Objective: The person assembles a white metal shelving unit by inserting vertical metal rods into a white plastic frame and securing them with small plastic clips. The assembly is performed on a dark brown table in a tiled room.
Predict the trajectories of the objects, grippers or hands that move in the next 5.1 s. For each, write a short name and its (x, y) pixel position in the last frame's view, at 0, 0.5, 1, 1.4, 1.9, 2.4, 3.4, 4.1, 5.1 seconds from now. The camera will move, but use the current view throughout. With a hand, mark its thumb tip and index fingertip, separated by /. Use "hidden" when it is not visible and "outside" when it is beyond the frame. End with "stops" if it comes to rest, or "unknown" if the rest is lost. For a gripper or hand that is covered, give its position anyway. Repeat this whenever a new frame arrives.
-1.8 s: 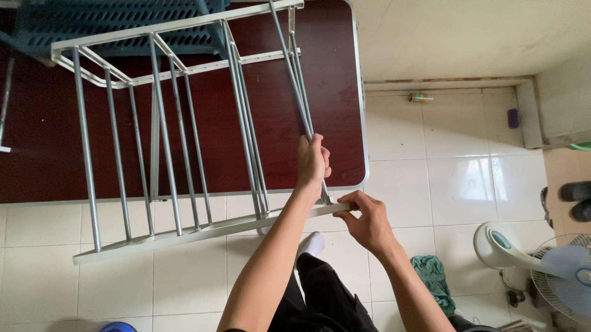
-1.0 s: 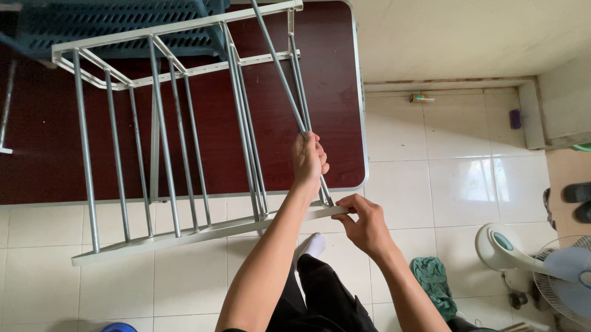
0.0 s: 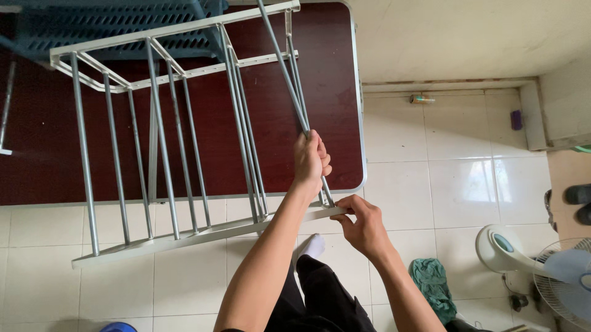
white shelving rack with metal rods: (188, 137) (189, 138) (191, 140) (183, 148) (183, 148) (175, 138) (183, 141) stops
gray metal rod: (296, 101) (309, 106) (308, 107) (297, 125) (297, 125) (282, 116) (284, 111) stops
left hand: (312, 130)/(317, 144) (321, 136)/(324, 150) (321, 140)/(324, 147) (293, 124)/(289, 117) (255, 56)/(259, 55) (261, 42)/(269, 29) (265, 48)/(276, 41) (264, 48)/(276, 42) (269, 50)/(279, 44)
right hand: (334, 216)/(342, 207) (334, 214)/(341, 206) (326, 212)/(335, 200) (318, 149)/(321, 143) (294, 95)/(299, 88) (282, 60)/(283, 74) (281, 59)/(282, 75) (278, 60)/(281, 76) (283, 62)/(286, 79)

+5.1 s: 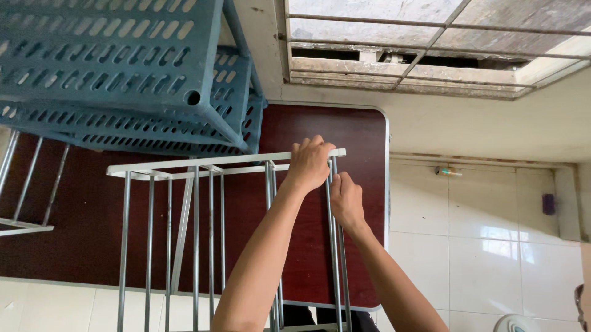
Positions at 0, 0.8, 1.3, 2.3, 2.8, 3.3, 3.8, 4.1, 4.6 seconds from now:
left hand: (323, 158)/(333, 151) (330, 160)/(339, 153) (332, 162)/(341, 154) (328, 163)/(337, 152) (330, 162)/(335, 153) (326, 160)/(332, 151) (327, 158)/(332, 155) (327, 158)/(335, 152) (335, 149)/(334, 151)
right hand: (337, 174)/(337, 187) (343, 176)/(341, 191) (339, 168)/(339, 182) (333, 164)/(353, 142) (331, 158)/(340, 150) (331, 175)/(343, 150) (327, 165)/(341, 156) (328, 160)/(340, 154) (340, 183)/(335, 201)

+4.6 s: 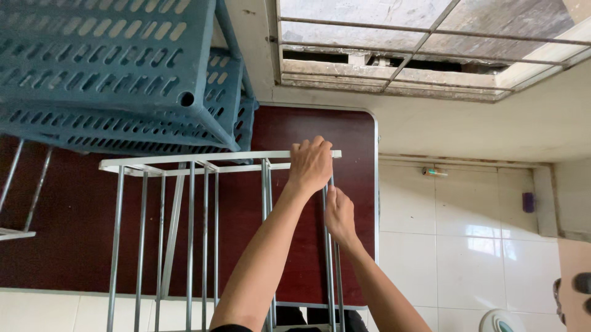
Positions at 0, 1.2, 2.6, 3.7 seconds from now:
white shelving rack with metal rods: (224, 246) (222, 245) (224, 271) (269, 267)
gray metal rod: (337, 247) (337, 245) (340, 263) (390, 268)
left hand: (327, 151)/(326, 153) (320, 151)/(324, 152) (270, 236)/(255, 217) (322, 239)/(312, 226)
right hand: (332, 184)/(328, 202) (330, 180)/(328, 200) (332, 210)/(328, 220) (383, 232)/(383, 232)

